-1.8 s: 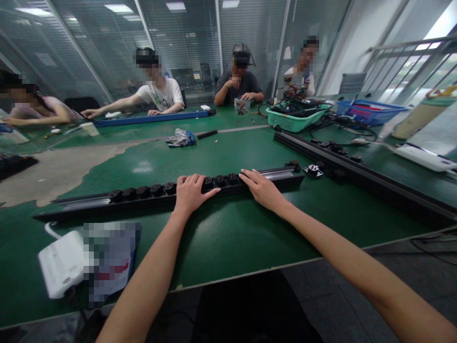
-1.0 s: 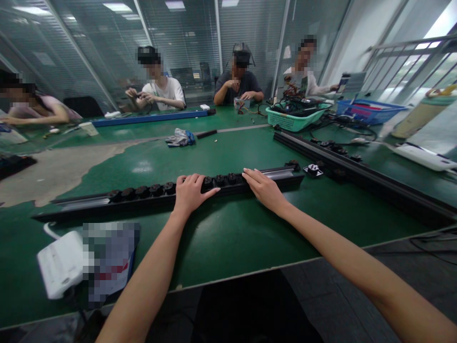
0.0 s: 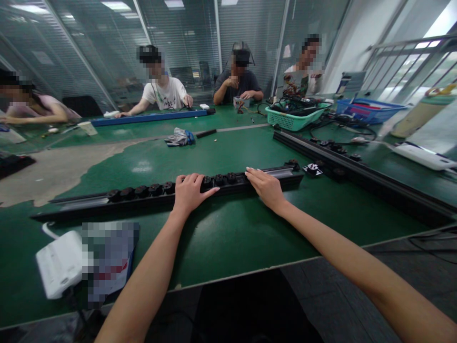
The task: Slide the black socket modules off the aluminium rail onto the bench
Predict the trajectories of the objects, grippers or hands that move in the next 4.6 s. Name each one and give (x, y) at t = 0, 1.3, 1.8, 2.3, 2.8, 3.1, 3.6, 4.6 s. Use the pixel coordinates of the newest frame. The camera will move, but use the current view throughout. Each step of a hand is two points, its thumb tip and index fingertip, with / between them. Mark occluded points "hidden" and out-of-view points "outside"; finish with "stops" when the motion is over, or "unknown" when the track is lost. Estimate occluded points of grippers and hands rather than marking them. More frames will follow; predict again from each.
black socket module: (248, 177) (255, 176) (257, 176) (259, 175) (261, 176) (261, 176) (264, 175) (266, 174)
right hand: (251, 179)/(243, 174) (256, 180)/(246, 173) (258, 179)/(247, 173) (256, 178)/(249, 173) (256, 176)/(253, 173) (256, 176)/(253, 173) (259, 174)/(257, 174) (260, 174)/(258, 175)

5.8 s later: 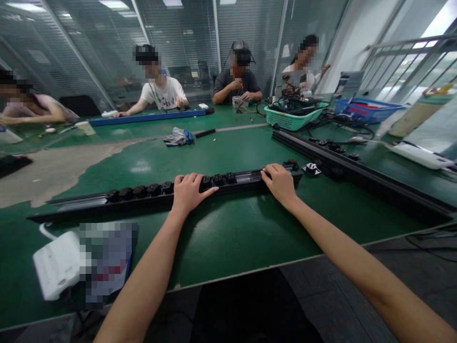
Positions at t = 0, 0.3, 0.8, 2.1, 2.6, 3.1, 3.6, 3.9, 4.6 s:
black socket module: (268, 172) (269, 173) (271, 172) (275, 171) (277, 170) (278, 169) stops
right hand: (264, 172)/(263, 174) (264, 171)/(263, 174) (267, 170)/(266, 174) (271, 170)/(270, 172) (274, 169)/(273, 164) (273, 169)/(274, 165) (273, 169)/(277, 168) stops

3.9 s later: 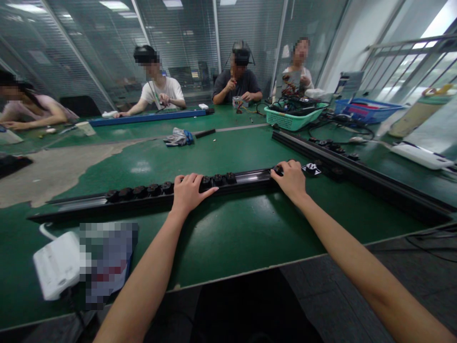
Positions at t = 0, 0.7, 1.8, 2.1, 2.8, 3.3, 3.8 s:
black socket module: (279, 171) (281, 170) (283, 168) (285, 168) (287, 168) (290, 167) (293, 166)
right hand: (273, 170)/(277, 168) (275, 169)/(279, 168) (277, 169)/(280, 168) (280, 169)/(283, 168) (281, 169)/(285, 167) (285, 168)/(288, 166) (288, 168)/(292, 165)

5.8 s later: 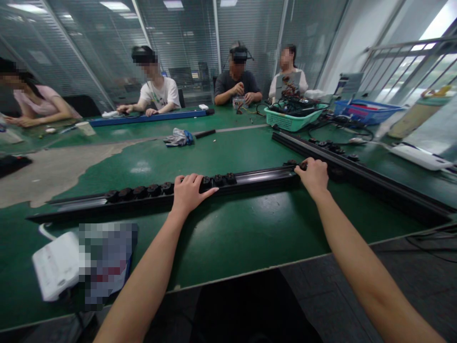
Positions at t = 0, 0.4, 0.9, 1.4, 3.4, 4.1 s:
black socket module: (304, 166) (304, 166) (305, 166) (306, 166) (318, 167) (318, 167)
right hand: (297, 167)/(302, 166) (297, 168)/(303, 165) (298, 167)/(303, 164) (298, 166)/(303, 164) (321, 173)/(333, 169) (237, 186)/(229, 177)

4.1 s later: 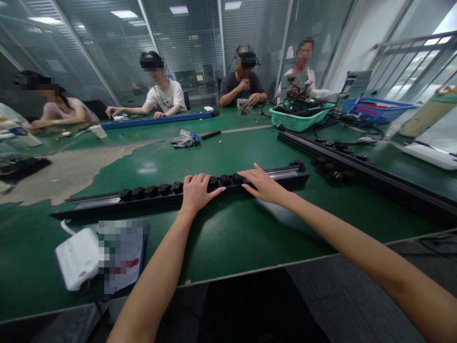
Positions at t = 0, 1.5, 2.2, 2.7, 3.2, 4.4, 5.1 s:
right hand: (244, 185)/(237, 176) (235, 180)/(237, 176) stops

